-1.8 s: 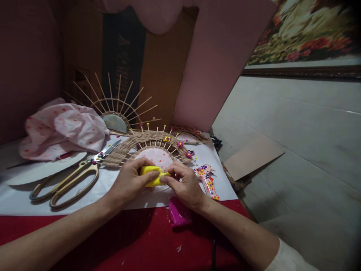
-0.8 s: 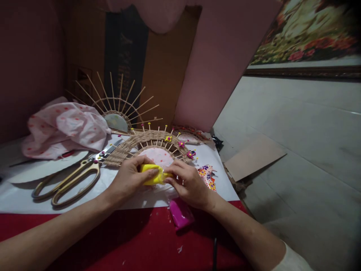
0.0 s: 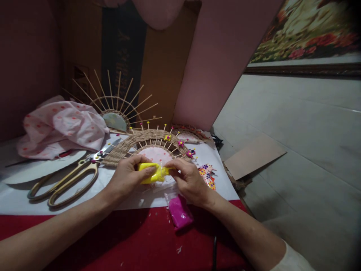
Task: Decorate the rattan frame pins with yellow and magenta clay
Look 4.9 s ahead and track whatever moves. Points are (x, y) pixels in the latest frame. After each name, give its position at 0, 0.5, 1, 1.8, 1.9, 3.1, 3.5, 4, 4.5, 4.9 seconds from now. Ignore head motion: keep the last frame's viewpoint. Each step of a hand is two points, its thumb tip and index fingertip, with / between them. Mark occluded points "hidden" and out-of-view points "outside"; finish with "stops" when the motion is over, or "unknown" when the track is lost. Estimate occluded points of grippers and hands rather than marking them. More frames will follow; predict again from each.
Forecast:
small piece of yellow clay: hidden hidden (176, 166) (184, 160) (182, 161) (180, 173) (182, 174) (179, 177) (184, 170) (181, 174)
left hand: (161, 167)/(153, 167) (161, 171)/(155, 171) (160, 169)/(154, 169) (156, 162)/(149, 160) (155, 161)/(149, 160) (156, 167)/(149, 164) (156, 165)/(148, 162) (158, 170)/(151, 166) (159, 168)/(153, 165) (159, 166)/(151, 161)
right hand: (170, 171)/(164, 169) (165, 181)/(170, 183) (168, 170)/(170, 170) (177, 159)/(173, 154) (175, 161)/(171, 159) (165, 173)/(164, 169) (166, 172)/(163, 168) (162, 177)/(157, 169) (166, 171)/(161, 165) (164, 173)/(162, 170)

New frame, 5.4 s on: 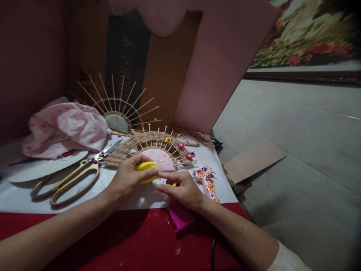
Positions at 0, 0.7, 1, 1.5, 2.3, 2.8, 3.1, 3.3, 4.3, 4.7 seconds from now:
yellow clay packet: (147, 172) (153, 175) (156, 181) (142, 199) (139, 211) stops
small piece of yellow clay: (174, 184) (182, 173) (183, 173) (179, 175) (161, 175) (153, 169) hidden hidden hidden (153, 173)
left hand: (160, 171)/(152, 166) (160, 167)/(154, 164) (157, 160)/(156, 165) (155, 178)/(151, 182) (168, 177)/(168, 179) (162, 172)/(163, 170) (154, 153)/(139, 173) (147, 147)/(131, 170) (163, 167)/(161, 177) (162, 169)/(159, 168)
right hand: (157, 186)/(153, 174) (168, 168)/(169, 176) (170, 169)/(174, 179) (178, 159)/(168, 167) (164, 183)/(157, 164) (165, 178)/(161, 170) (168, 178)/(162, 174) stops

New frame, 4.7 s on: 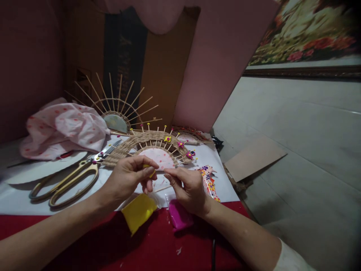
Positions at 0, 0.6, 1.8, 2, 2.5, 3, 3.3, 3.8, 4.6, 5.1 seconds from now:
small piece of yellow clay: (152, 172) (150, 169) (145, 168) (147, 165) (150, 169) (153, 168) (149, 170) (147, 165) (150, 163) (156, 165)
left hand: (161, 169)/(158, 168) (159, 167)/(160, 163) (163, 168)/(157, 172) (161, 166)/(161, 162) (157, 159)/(162, 163) (158, 166)/(160, 160) (156, 159)/(157, 157) (158, 167)/(156, 161) (153, 161)/(155, 160) (160, 168)/(161, 158)

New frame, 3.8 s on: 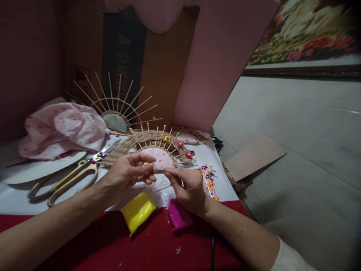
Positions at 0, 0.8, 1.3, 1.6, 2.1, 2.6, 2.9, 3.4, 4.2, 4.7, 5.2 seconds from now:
small piece of yellow clay: (146, 164) (149, 162) (155, 164) (145, 162) (156, 167) (151, 166) (153, 163) (152, 168) (147, 163) (149, 168) (152, 164)
left hand: (157, 166)/(155, 161) (152, 161)/(154, 159) (159, 167)/(160, 158) (158, 165)/(154, 172) (158, 163)/(161, 159) (158, 161)/(160, 160) (159, 165)/(160, 161) (158, 163)/(155, 168) (159, 165)/(158, 161) (156, 162)/(157, 162) (158, 165)/(158, 159)

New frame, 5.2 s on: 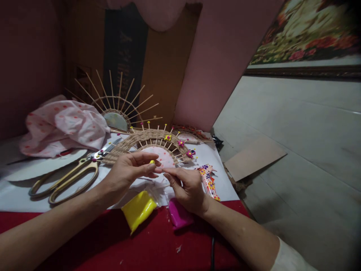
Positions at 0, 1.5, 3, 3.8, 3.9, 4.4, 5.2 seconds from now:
small piece of yellow clay: (152, 163) (145, 163) (151, 169) (149, 165) (150, 165) (146, 167) (148, 167)
left hand: (159, 164)/(159, 158) (159, 164)/(157, 165) (160, 171)/(158, 161) (161, 168)/(158, 162) (160, 168)/(159, 161) (162, 171)/(155, 169) (161, 168)/(158, 167)
right hand: (167, 177)/(160, 171) (166, 177)/(161, 173) (166, 177)/(160, 174) (164, 178)/(159, 175) (165, 178)/(159, 176) (164, 179)/(159, 176) (162, 181)/(157, 179)

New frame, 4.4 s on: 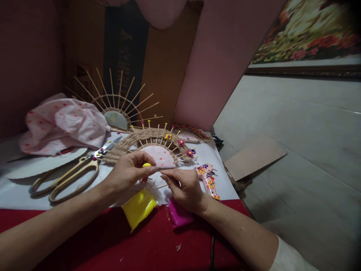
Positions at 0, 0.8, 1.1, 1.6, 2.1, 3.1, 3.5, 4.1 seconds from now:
left hand: (162, 169)/(155, 167) (162, 167)/(158, 166) (161, 165)/(156, 166) (161, 166)/(159, 161) (161, 165)/(158, 161) (157, 157)/(159, 161) (160, 163)/(158, 165) (162, 168)/(160, 163)

